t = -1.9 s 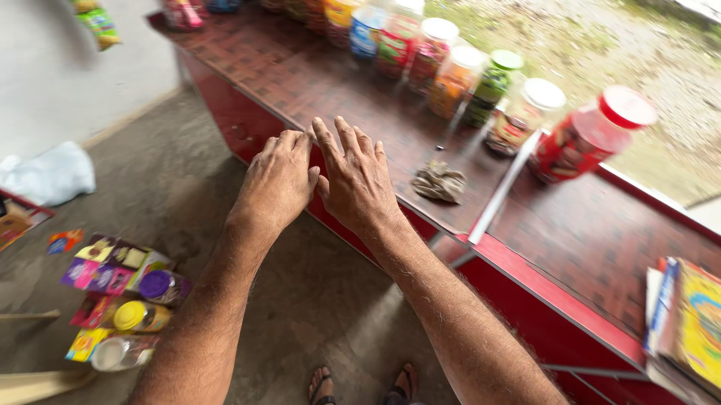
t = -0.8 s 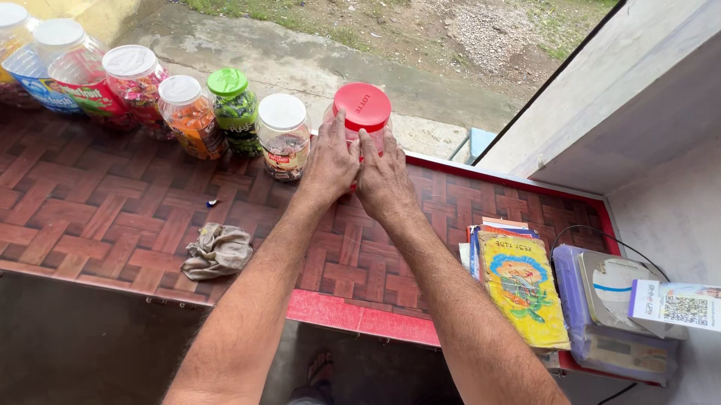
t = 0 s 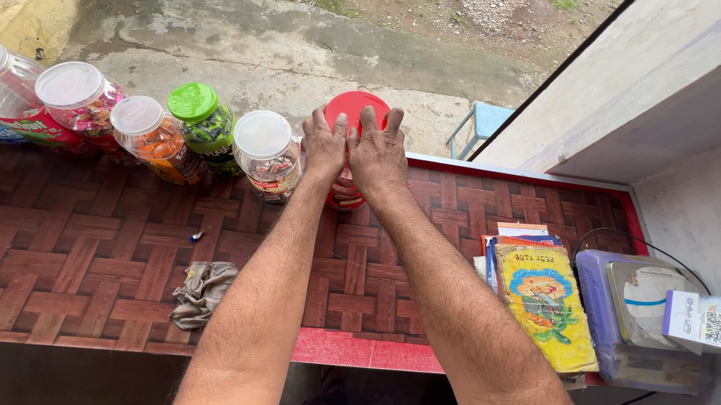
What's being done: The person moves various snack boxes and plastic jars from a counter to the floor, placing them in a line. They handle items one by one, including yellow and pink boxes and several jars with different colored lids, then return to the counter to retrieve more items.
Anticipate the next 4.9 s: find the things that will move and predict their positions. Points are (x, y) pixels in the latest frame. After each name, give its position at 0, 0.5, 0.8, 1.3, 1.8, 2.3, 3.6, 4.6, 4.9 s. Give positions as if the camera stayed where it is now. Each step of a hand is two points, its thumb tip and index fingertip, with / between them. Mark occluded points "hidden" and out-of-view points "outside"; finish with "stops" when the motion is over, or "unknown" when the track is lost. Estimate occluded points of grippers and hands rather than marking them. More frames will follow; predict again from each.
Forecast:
large plastic jar with red lid: (354, 141) (352, 142) (348, 142) (345, 149) (273, 174) outside outside outside outside
left hand: (343, 117)/(323, 105) (338, 117)/(321, 105) (334, 118)/(318, 109) (328, 136)/(311, 125) (232, 171)/(200, 154) outside outside outside outside
right hand: (351, 132)/(366, 110) (349, 133)/(371, 109) (347, 136)/(368, 108) (343, 162)/(366, 127) (257, 207)/(280, 148) outside outside outside outside

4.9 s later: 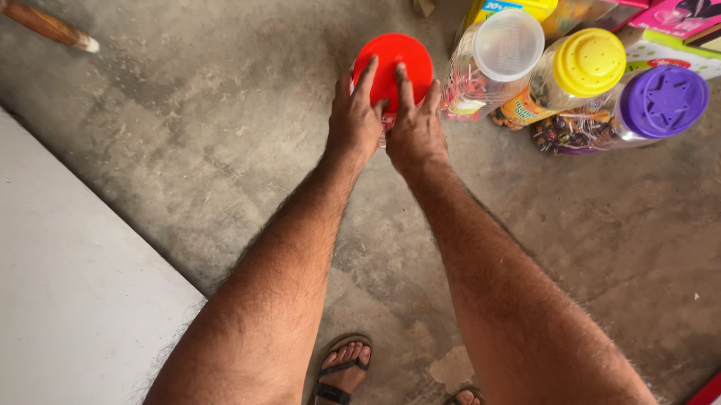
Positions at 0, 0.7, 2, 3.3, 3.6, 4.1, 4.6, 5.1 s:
large plastic jar with red lid: (392, 81) (301, 170) stops
left hand: (382, 103)/(372, 55) (373, 146)/(369, 89) unknown
right hand: (396, 130)/(404, 63) (389, 163)/(376, 105) unknown

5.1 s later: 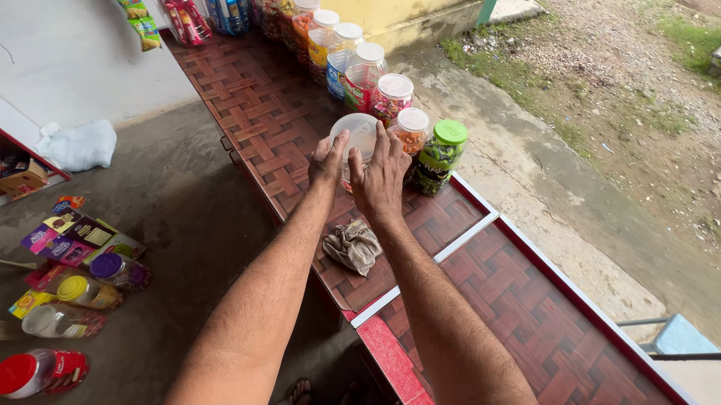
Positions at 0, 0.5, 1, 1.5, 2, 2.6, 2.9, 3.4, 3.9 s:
clear jar with white lid and cream-brown label: (357, 151) (210, 194) outside outside outside outside outside outside outside
left hand: (346, 131)/(338, 136) (184, 171)/(203, 176) outside outside outside outside outside outside outside
right hand: (354, 154)/(383, 121) (195, 191)/(236, 152) outside/(16, 231) outside outside outside outside outside outside

